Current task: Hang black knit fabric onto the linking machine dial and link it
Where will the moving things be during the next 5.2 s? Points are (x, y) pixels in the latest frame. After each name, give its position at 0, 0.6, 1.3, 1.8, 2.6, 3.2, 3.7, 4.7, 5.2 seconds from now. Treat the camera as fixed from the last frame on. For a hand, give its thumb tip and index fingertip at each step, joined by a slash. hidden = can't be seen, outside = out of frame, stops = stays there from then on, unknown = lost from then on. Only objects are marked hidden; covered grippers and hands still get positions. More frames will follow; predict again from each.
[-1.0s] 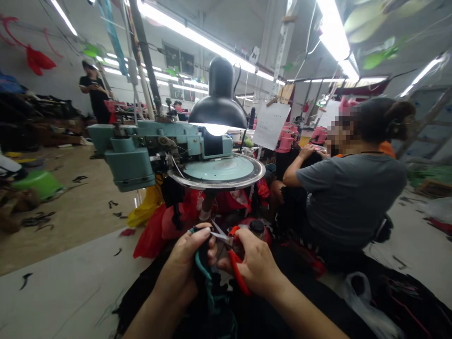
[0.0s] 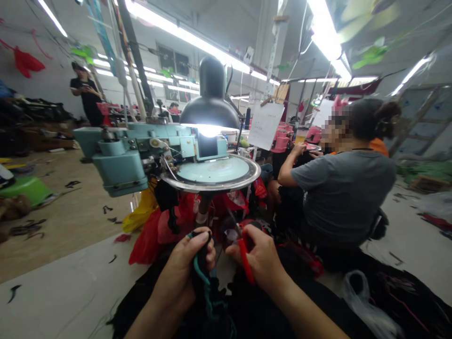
red-handled scissors: (241, 241) (226, 175) stops
black knit fabric with teal edge: (207, 287) (189, 274) (233, 281) (234, 282) (233, 286) stops
left hand: (213, 237)/(209, 236) (193, 230)/(190, 228) (233, 242)/(236, 238) (234, 245)/(236, 243) (231, 245)/(234, 244) (230, 246)/(234, 244) (235, 243)/(236, 244) stops
right hand: (226, 245)/(242, 246) (208, 200)/(204, 204) (240, 243)/(235, 243) (241, 245)/(237, 246) (243, 246)/(239, 249) (240, 248)/(237, 249) (239, 248)/(239, 249) (243, 244)/(239, 244) (241, 246)/(238, 245)

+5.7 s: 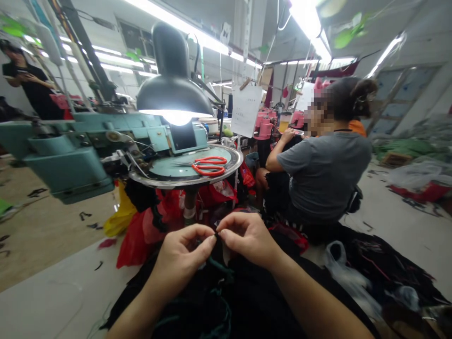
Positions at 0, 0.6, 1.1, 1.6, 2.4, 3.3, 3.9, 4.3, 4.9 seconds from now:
black knit fabric with teal edge: (213, 284) (210, 284) (211, 285) (210, 285) (214, 284) (217, 287) (221, 284) (218, 285) (235, 275)
left hand: (217, 237)/(217, 239) (215, 239)/(214, 241) (215, 240)/(212, 245) (217, 239)/(215, 246) (220, 240)/(219, 242) (223, 240)/(220, 242) (224, 261)/(212, 253) (216, 239)/(214, 241) (216, 239)/(217, 242)
right hand: (221, 236)/(218, 234) (230, 223)/(227, 223) (216, 239)/(219, 239) (215, 238)/(221, 240) (221, 237)/(223, 240) (224, 234)/(227, 237) (229, 235)/(229, 240) (220, 249)/(219, 246) (249, 212)/(247, 218)

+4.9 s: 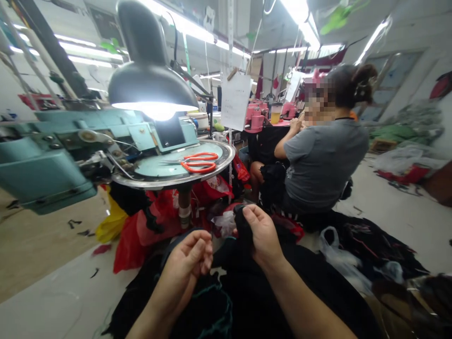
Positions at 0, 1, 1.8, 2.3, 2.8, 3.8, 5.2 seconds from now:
black knit fabric with teal edge: (232, 271) (222, 269) (214, 272) (214, 273) (224, 286) (208, 282) (219, 283)
left hand: (210, 238)/(212, 240) (218, 234)/(215, 237) (211, 227)/(207, 228) (217, 233)/(215, 239) (227, 239)/(223, 243) (207, 237)/(205, 238) (215, 249)/(216, 256)
right hand: (242, 207)/(241, 213) (231, 224)/(232, 231) (226, 235)/(225, 238) (234, 225)/(235, 227) (228, 257)/(229, 255) (225, 262)/(213, 262) (219, 234)/(223, 239)

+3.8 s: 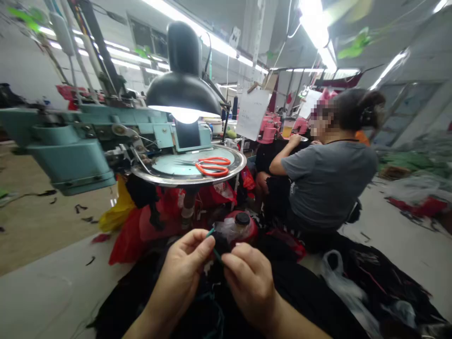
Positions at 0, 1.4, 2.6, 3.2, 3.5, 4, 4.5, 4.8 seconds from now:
black knit fabric with teal edge: (212, 287) (222, 291) (178, 249) (175, 276) (186, 249) (190, 233) (197, 238) (199, 244)
left hand: (217, 241)/(213, 242) (221, 254)/(220, 262) (188, 220)/(188, 229) (185, 239)/(185, 242) (193, 218)/(186, 212) (199, 205)/(198, 215) (205, 209)/(204, 220) (209, 213)/(206, 221)
right hand: (230, 270)/(218, 268) (226, 240)/(228, 247) (192, 219)/(191, 216) (187, 239)/(185, 237) (197, 220)/(195, 222) (198, 205)/(201, 212) (203, 210)/(207, 217) (206, 213)/(210, 219)

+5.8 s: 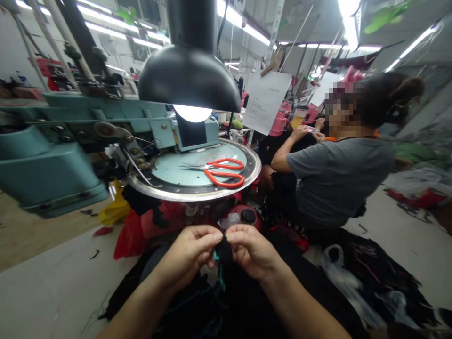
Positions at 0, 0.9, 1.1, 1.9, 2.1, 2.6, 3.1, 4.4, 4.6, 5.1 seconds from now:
red-handled scissors: (217, 170) (217, 170) (217, 170) (217, 170) (217, 170) (217, 170) (217, 170) (240, 238) (234, 245) (231, 245)
black knit fabric with teal edge: (220, 281) (212, 276) (213, 279) (213, 281) (213, 281) (211, 292) (210, 296) (173, 284) (195, 288) (209, 308)
left hand: (226, 233)/(226, 244) (215, 237)/(211, 224) (225, 244)/(220, 225) (222, 237)/(218, 245) (223, 238)/(218, 245) (228, 241)/(225, 235) (230, 245)/(225, 243) (184, 217)/(183, 215) (201, 220)/(199, 216) (208, 233)/(210, 230)
right hand: (225, 238)/(227, 241) (221, 235)/(220, 232) (225, 237)/(224, 233) (234, 221)/(225, 231) (235, 222)/(226, 231) (230, 226)/(227, 233) (230, 225)/(229, 233) (225, 252)/(238, 233) (215, 260)/(235, 241) (216, 252)/(234, 234)

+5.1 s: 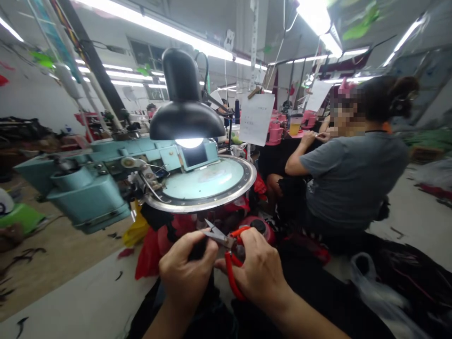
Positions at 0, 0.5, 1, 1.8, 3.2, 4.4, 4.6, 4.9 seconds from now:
red-handled scissors: (232, 249) (233, 247) (245, 174) (229, 175) stops
black knit fabric with teal edge: (210, 301) (215, 300) (201, 274) (213, 287) (217, 287) (214, 280) (203, 275) (239, 280)
left hand: (208, 237)/(210, 234) (211, 235)/(213, 235) (205, 228)/(207, 225) (216, 251)/(216, 248) (217, 246)/(217, 256) (207, 242)/(209, 249) (197, 239)/(193, 245) (231, 245)/(229, 251)
right hand: (218, 255)/(234, 240) (222, 253)/(237, 241) (240, 186)/(245, 169) (218, 239)/(220, 241) (226, 251)/(223, 249) (305, 199)/(309, 200) (411, 195)/(408, 211) (260, 268)/(256, 239)

